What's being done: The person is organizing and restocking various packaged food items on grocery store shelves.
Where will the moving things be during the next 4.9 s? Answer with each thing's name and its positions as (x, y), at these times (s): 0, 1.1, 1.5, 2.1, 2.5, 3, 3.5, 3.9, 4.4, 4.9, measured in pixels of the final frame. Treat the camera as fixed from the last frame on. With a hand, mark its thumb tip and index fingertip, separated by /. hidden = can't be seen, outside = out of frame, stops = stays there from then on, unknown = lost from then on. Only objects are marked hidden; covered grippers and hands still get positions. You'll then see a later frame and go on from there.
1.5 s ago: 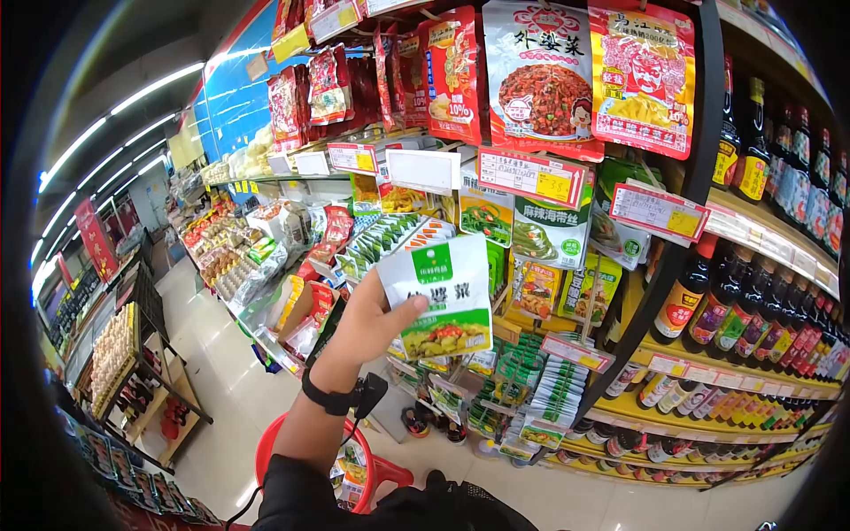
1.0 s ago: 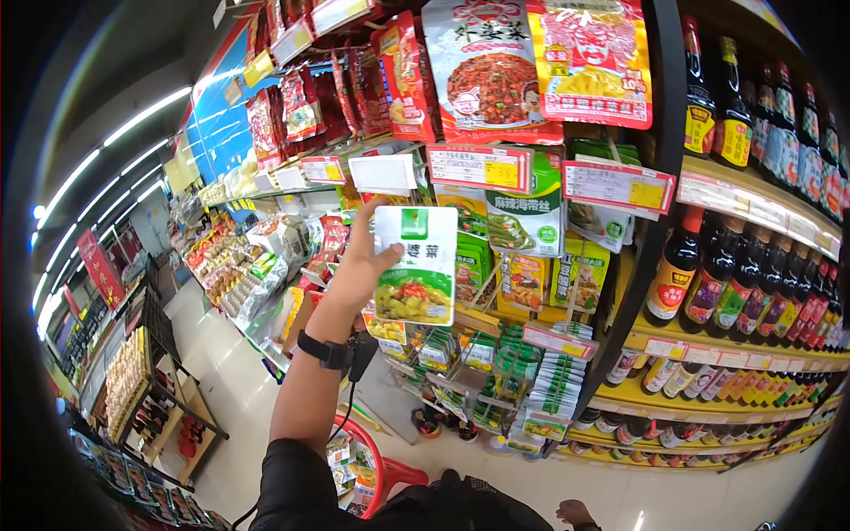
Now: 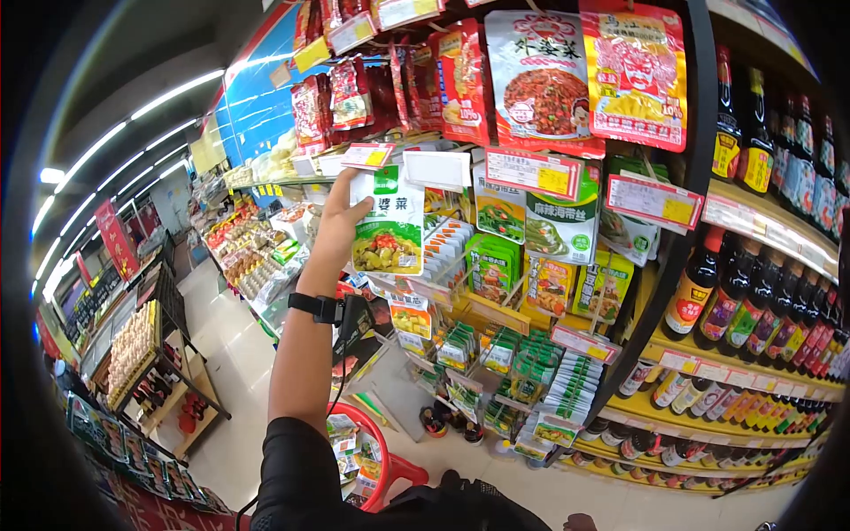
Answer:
white and green pickled vegetable pouch: (388, 222) (401, 217) (438, 204) (464, 198) (468, 202) (455, 186) stops
left hand: (371, 202)/(363, 167) (390, 188)/(391, 165) (420, 178)/(422, 162) (455, 190)/(454, 175) (465, 195)/(464, 183) (412, 236)/(416, 219) (322, 428)/(325, 424) (300, 439)/(303, 435) (320, 495)/(321, 495) (332, 491)/(331, 483)
right hand: (570, 518)/(567, 522) (555, 527)/outside (553, 526)/outside (554, 528)/outside (556, 526)/(552, 529) (559, 526)/(554, 528) (564, 509)/(561, 511) (545, 510)/(543, 512) outside outside

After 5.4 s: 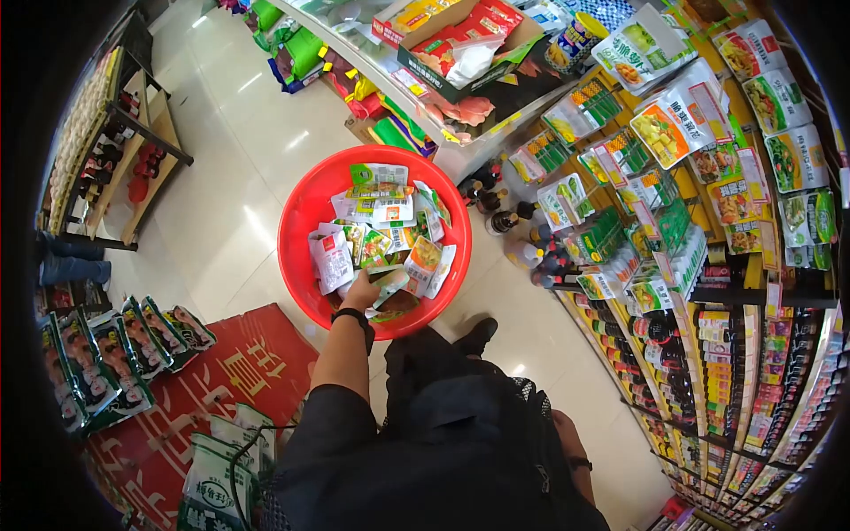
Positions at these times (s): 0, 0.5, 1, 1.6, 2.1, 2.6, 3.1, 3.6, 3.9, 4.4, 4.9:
green-edged packet of brown pickles: (388, 284) (380, 270) (376, 270) (376, 262) (378, 266) (424, 243) (431, 277) (597, 300) (734, 267) hidden (757, 45)
left hand: (376, 285)/(369, 267) (361, 270)/(360, 259) (363, 277)/(356, 262) (354, 257)/(349, 258) (355, 253)/(352, 254) (399, 211)/(409, 210) (442, 249)/(441, 248) (580, 273)/(587, 263) (767, 180)/(775, 170) unknown
right hand: (548, 418)/(546, 413) (539, 414)/(536, 409) (538, 405)/(537, 405) (539, 400)/(537, 395) (535, 381)/(531, 379) (530, 387)/(530, 380) (538, 395)/(535, 390) (550, 393)/(543, 394) (552, 403)/(546, 402) (546, 403)/(542, 404) (588, 361)/(582, 361)

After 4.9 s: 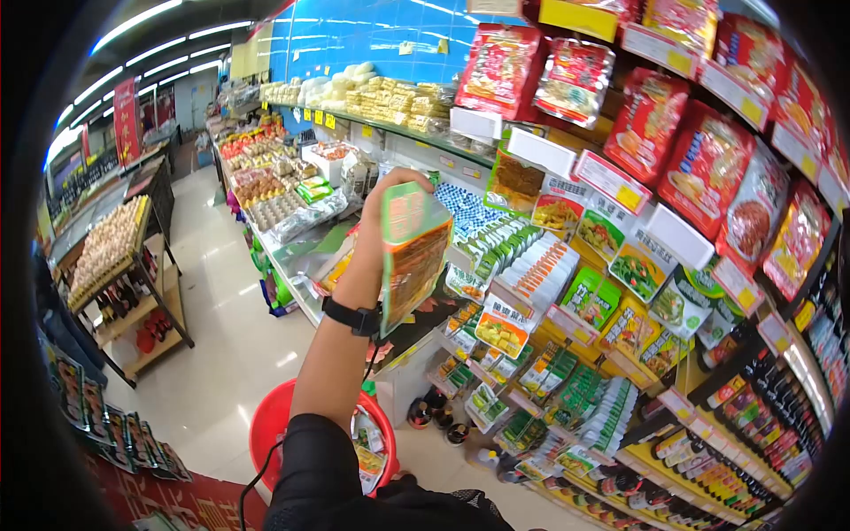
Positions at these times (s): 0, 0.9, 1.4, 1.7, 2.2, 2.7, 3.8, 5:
green-edged packet of brown pickles: (414, 256) (470, 204) (471, 187) (471, 188) (467, 192) (502, 193) (512, 195) (512, 195)
left hand: (426, 201)/(426, 192) (471, 145)/(474, 131) (475, 130)/(474, 117) (484, 134)/(481, 122) (489, 130)/(486, 125) (504, 148)/(506, 139) (522, 197)/(525, 181) (318, 352)/(319, 346)
right hand: outside (522, 509)/(519, 512) (526, 498)/(523, 501) (527, 497)/(524, 501) (527, 502)/(524, 506) (528, 510)/(525, 514) (528, 521)/(524, 524) (502, 516)/(502, 515)

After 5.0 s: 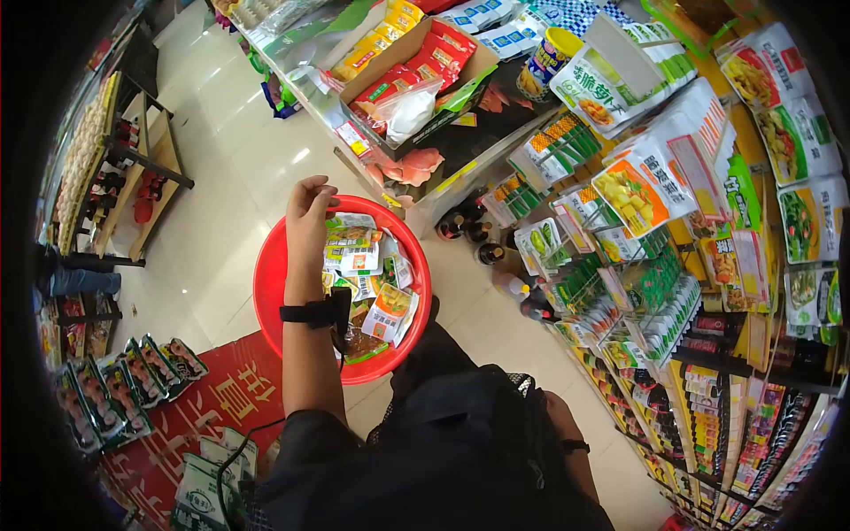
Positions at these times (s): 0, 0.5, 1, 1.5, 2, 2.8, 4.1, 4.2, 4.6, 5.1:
green-edged packet of brown pickles: (361, 341) (361, 341) (361, 341) (356, 338) (356, 337) (465, 471) (604, 499) (603, 496) (593, 495) (597, 500)
left hand: (326, 192)/(327, 180) (323, 345)/(323, 334) (331, 347)/(331, 342) (345, 330)/(336, 312) (341, 331)/(339, 326) (458, 470)/(463, 470) outside/(587, 513) (569, 530)/(585, 512) (564, 528)/(579, 513) outside/(575, 515)
right hand: (539, 401)/(537, 396) (532, 439)/(529, 435) (524, 444)/(522, 440) (495, 464)/(494, 459) (474, 462)/(474, 457) (512, 462)/(512, 445) (601, 525)/(603, 509) (598, 522)/(598, 506) (581, 516)/(578, 501) (584, 523)/(572, 514)

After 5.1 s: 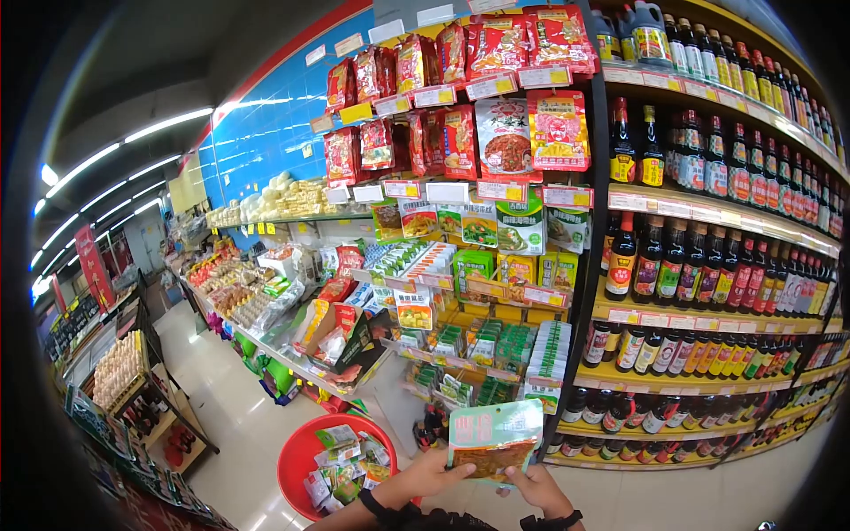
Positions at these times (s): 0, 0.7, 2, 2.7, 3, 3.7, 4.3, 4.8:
green-edged packet of brown pickles: (494, 442) (487, 446) (358, 283) (350, 236) (347, 237) (370, 230) (329, 241) (392, 334)
left hand: (471, 470)/(476, 457) (470, 429)/(478, 416) (343, 270)/(346, 263) (332, 213)/(329, 201) (329, 212)/(327, 200) (356, 205)/(355, 200) (315, 218)/(320, 212) (381, 298)/(390, 309)
right hand: (509, 469)/(497, 473) (509, 459)/(500, 466) (405, 349)/(405, 355) (460, 394)/(461, 398) (462, 408)/(462, 410) (466, 414)/(467, 415) (458, 405)/(460, 411) (398, 355)/(394, 344)

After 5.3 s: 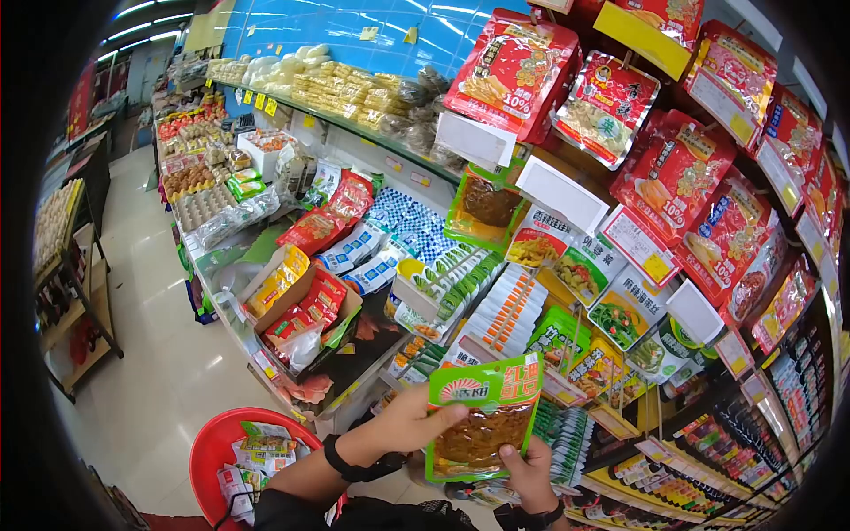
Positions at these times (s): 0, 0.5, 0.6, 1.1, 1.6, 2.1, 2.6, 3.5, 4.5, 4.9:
green-edged packet of brown pickles: (483, 421) (447, 279) (444, 261) (442, 232) (440, 226) (443, 221) (478, 207) (478, 204) (487, 210) (489, 211)
left hand: (464, 414)/(475, 393) (447, 229)/(457, 176) (444, 213)/(449, 155) (433, 175)/(433, 132) (435, 170)/(436, 130) (447, 171)/(443, 129) (471, 163)/(477, 147) (460, 182)/(457, 165) (469, 174)/(474, 167) (474, 186)/(470, 178)
right hand: (502, 448)/(498, 440) (470, 480)/(462, 470) (472, 486)/(464, 480) (470, 499)/(465, 494) (466, 500)/(460, 495) (460, 506)/(455, 503) (471, 512)/(465, 508) (478, 519)/(472, 515) (471, 514)/(467, 508) (470, 511)/(464, 505)

